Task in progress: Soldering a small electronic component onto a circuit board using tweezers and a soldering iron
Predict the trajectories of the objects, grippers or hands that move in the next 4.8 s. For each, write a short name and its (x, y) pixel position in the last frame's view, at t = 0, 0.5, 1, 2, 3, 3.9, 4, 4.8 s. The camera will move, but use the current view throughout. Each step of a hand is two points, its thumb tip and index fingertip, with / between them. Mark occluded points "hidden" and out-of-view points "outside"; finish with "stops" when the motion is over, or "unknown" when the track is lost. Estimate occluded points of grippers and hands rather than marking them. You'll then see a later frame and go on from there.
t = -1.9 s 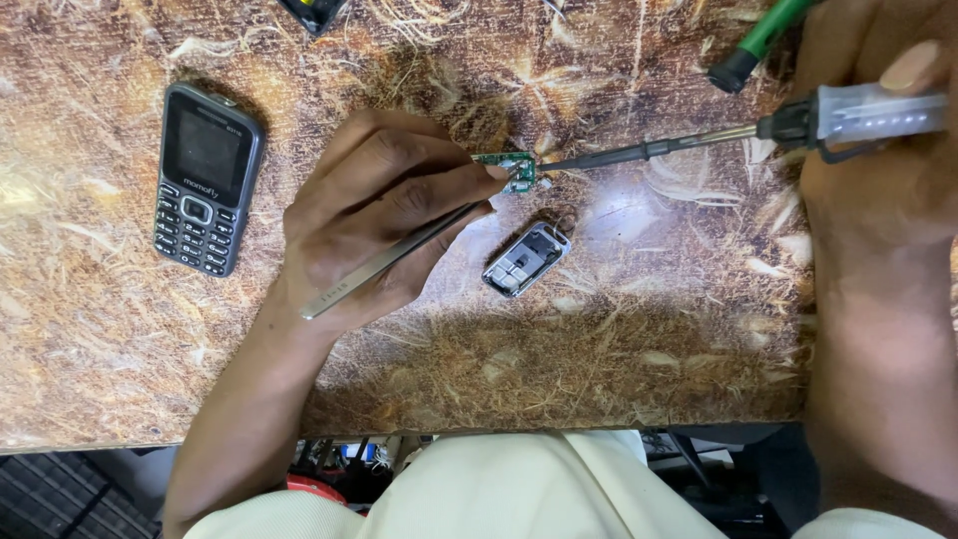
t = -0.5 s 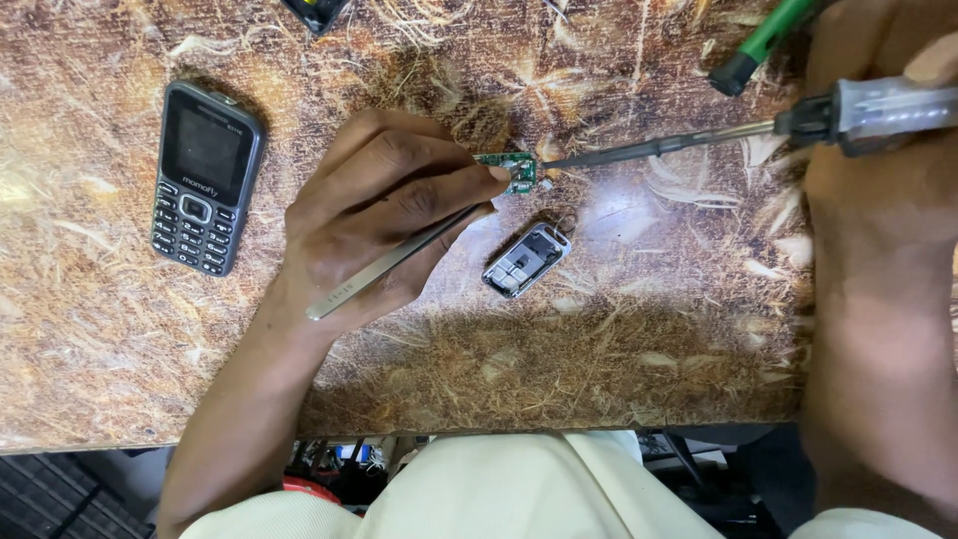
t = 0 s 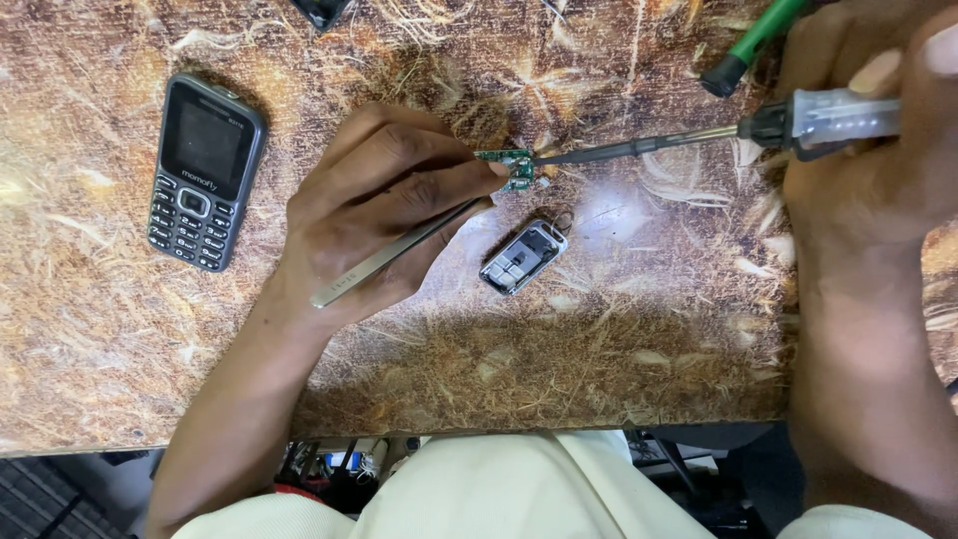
soldering iron: (814, 120) (816, 122) (819, 121) (816, 122) (817, 120) (835, 114) stops
right hand: (930, 33)/(874, 106) (923, 42)/(878, 92) (933, 41)/(879, 101) (917, 41)/(881, 110) (925, 34)/(871, 98) (956, 30)/(889, 87) (948, 32)/(888, 89) (955, 25)/(897, 94)

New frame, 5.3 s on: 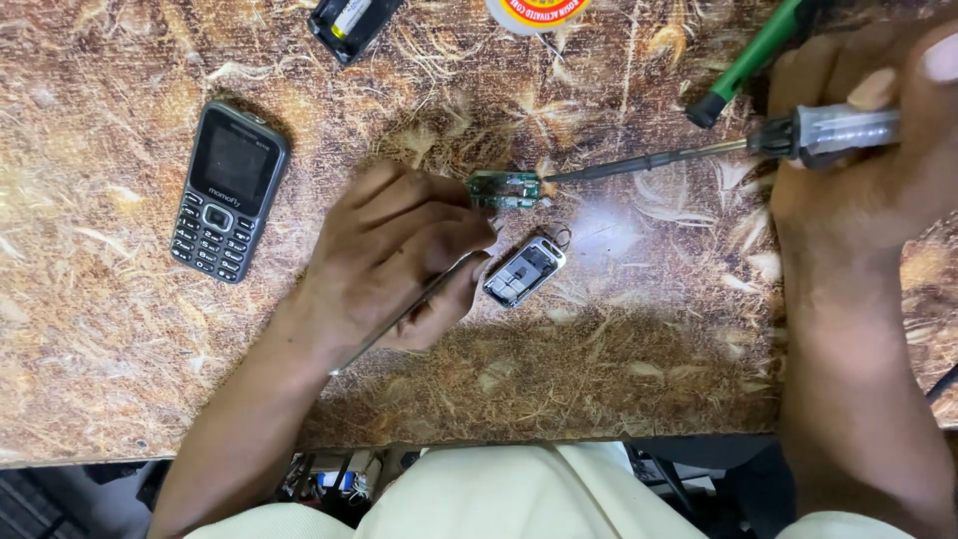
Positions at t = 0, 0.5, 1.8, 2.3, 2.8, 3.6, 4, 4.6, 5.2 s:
soldering iron: (817, 130) (824, 128) (893, 85) (896, 91) (895, 93) (888, 98) (872, 100) (852, 100) (760, 145)
metal tweezers: (410, 304) (392, 297) (404, 294) (541, 295) (511, 261) (510, 239) (328, 254) (323, 212) (362, 203)
small green circuit board: (504, 189) (518, 177) (518, 184) (537, 159) (505, 142) (519, 169) stops
left hand: (477, 254)/(483, 248) (468, 248)/(473, 226) (441, 263)/(461, 258) (500, 221)/(554, 214) (471, 209)/(469, 219) (488, 201)/(493, 152) (380, 262)/(435, 200) (446, 222)/(435, 184) (471, 218)/(462, 179)
right hand: (912, 45)/(882, 112) (932, 46)/(878, 109) outside/(913, 76) outside/(938, 83) outside/(932, 63) outside/(928, 77) outside/(910, 87) outside/(880, 75) (832, 70)/(827, 101)

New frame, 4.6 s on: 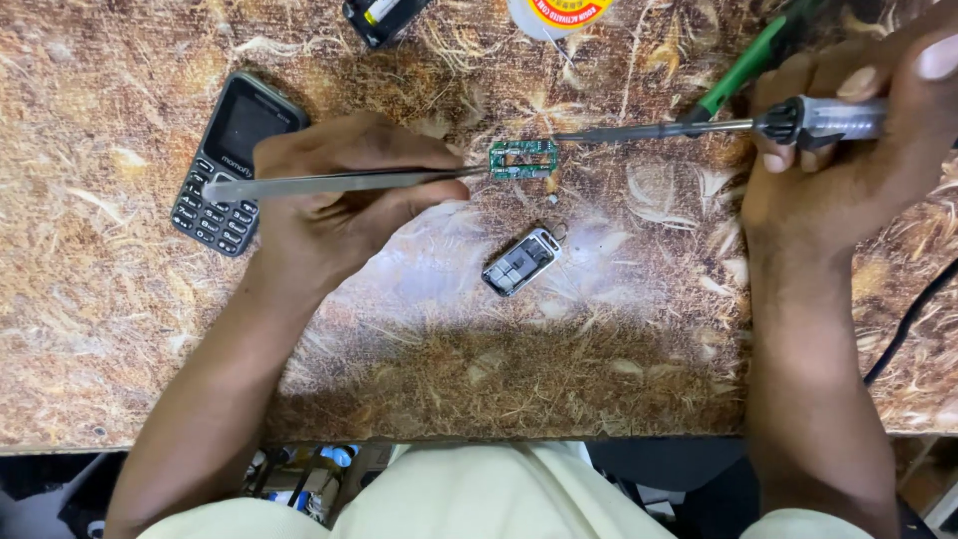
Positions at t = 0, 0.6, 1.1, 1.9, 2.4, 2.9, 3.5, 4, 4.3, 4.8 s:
soldering iron: (820, 120) (744, 155) (732, 161) (726, 164) (727, 161) (724, 166) (723, 166) (725, 165) (715, 168) (717, 168)
metal tweezers: (347, 183) (383, 179) (390, 188) (389, 188) (389, 186) (389, 190) stops
left hand: (463, 202)/(455, 166) (484, 203)/(480, 165) (480, 200)/(481, 167) (477, 199)/(483, 168) (479, 199)/(481, 169) (478, 200)/(481, 172) (478, 202)/(480, 172) (478, 201)/(481, 170) (476, 205)/(484, 176) (473, 204)/(485, 180)
right hand: (913, 53)/(841, 102) (806, 91)/(799, 121) (799, 106)/(785, 120) (787, 113)/(771, 132) (782, 104)/(759, 128) (779, 106)/(777, 124) (789, 117)/(781, 123) (788, 109)/(783, 122) (778, 120)/(782, 132) (774, 124)/(769, 142)

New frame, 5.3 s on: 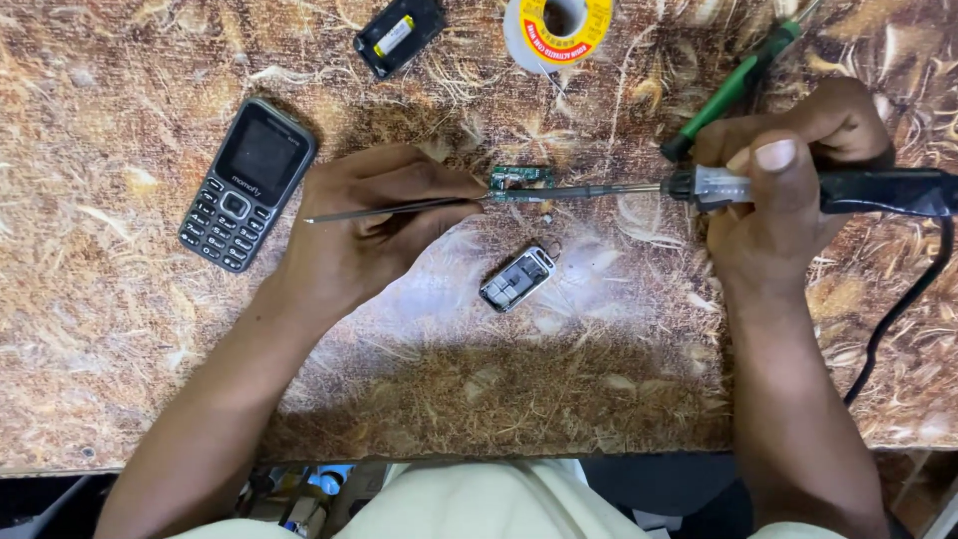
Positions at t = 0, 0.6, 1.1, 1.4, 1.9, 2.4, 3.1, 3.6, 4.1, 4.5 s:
soldering iron: (709, 186) (708, 185) (704, 189) (705, 188) (713, 187) (728, 183) (750, 174) (786, 160) (806, 149) (816, 141)
metal tweezers: (398, 210) (399, 212) (397, 214) (398, 214) (398, 213) (399, 213) (397, 212) (389, 204) (447, 280) (467, 265)
left hand: (478, 219)/(484, 192) (477, 220)/(484, 193) (476, 220)/(482, 192) (474, 221)/(482, 192) (476, 220)/(483, 193) (478, 221)/(483, 192) (479, 221)/(484, 192) (479, 219)/(486, 185) (504, 259)/(535, 245) (494, 263)/(541, 228)
right hand: (765, 140)/(770, 146) (756, 138)/(757, 143) (752, 133)/(761, 150) (753, 134)/(768, 151) (763, 135)/(776, 155) (787, 127)/(797, 149) (815, 114)/(824, 133) (856, 96)/(842, 122) (883, 84)/(838, 119) (894, 80)/(844, 118)

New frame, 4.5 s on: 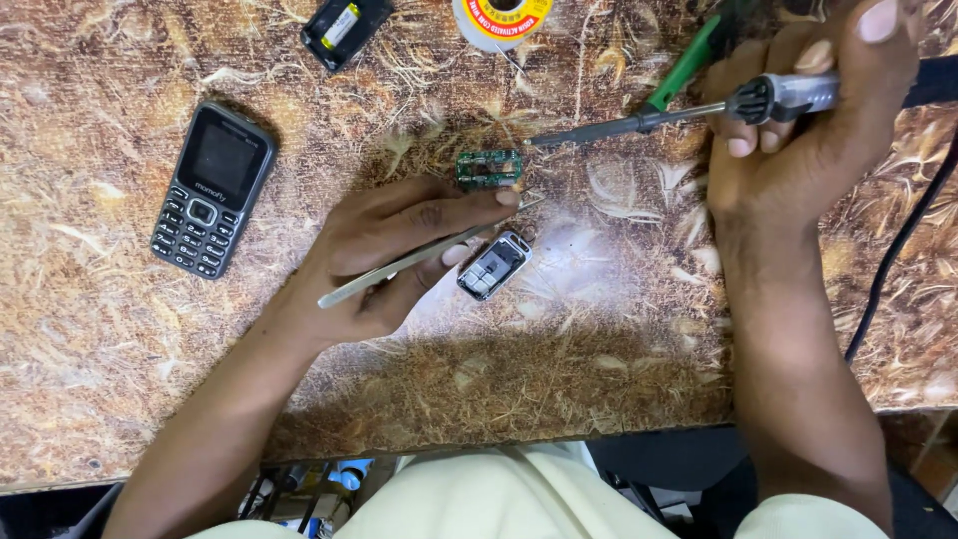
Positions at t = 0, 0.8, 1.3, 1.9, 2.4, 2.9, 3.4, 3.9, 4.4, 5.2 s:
metal tweezers: (428, 252) (400, 243) (423, 235) (431, 225) (439, 239) (440, 247) (441, 240) (443, 245) (440, 250) (436, 250)
left hand: (456, 248)/(500, 209) (453, 239)/(487, 206) (476, 243)/(490, 219) (475, 230)/(491, 207) (473, 244)/(492, 226) (478, 248)/(496, 225) (477, 244)/(490, 221) (476, 252)/(495, 233) (473, 251)/(494, 238) (467, 247)/(487, 239)
right hand: (854, 22)/(809, 69) (863, 11)/(808, 72) (867, 14)/(816, 55) (865, 15)/(807, 65) (867, 21)/(808, 72) (867, 17)/(811, 67) (864, 14)/(809, 70) (874, 18)/(810, 73) (871, 20)/(812, 79) (870, 12)/(816, 66)

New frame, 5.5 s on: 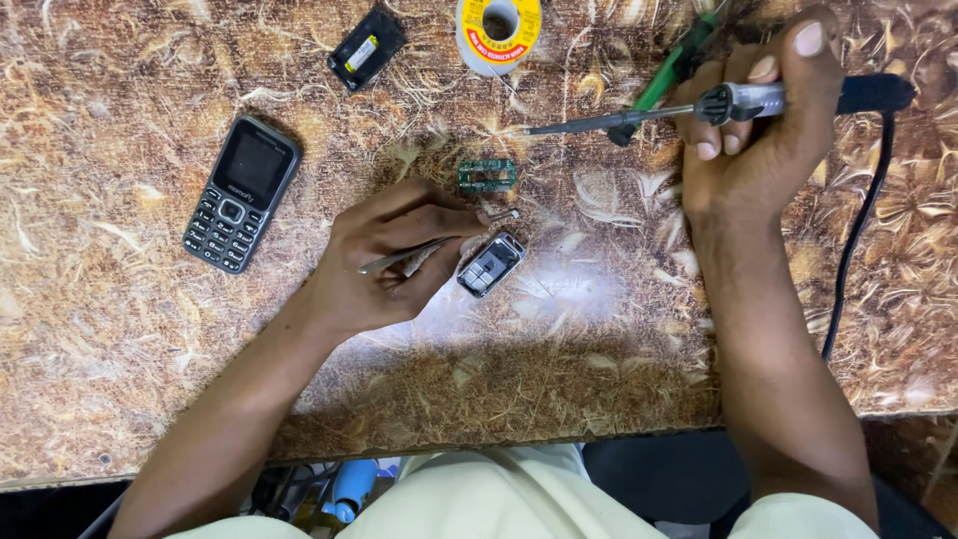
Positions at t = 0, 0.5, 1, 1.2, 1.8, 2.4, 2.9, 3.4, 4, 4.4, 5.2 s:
metal tweezers: (437, 243) (439, 255) (437, 261) (436, 277) (440, 265) (441, 252) (445, 255) (444, 252) (445, 254) (445, 261) (433, 256)
left hand: (465, 241)/(484, 234) (470, 247)/(489, 239) (468, 249)/(484, 242) (471, 255)/(487, 255) (471, 250)/(490, 239) (468, 245)/(487, 228) (469, 246)/(486, 229) (471, 247)/(490, 225) (471, 247)/(487, 229) (473, 246)/(485, 237) (470, 239)/(474, 237)
right hand: (796, 40)/(770, 80) (797, 42)/(767, 86) (799, 44)/(765, 84) (799, 43)/(762, 90) (795, 42)/(763, 86) (797, 41)/(757, 89) stops

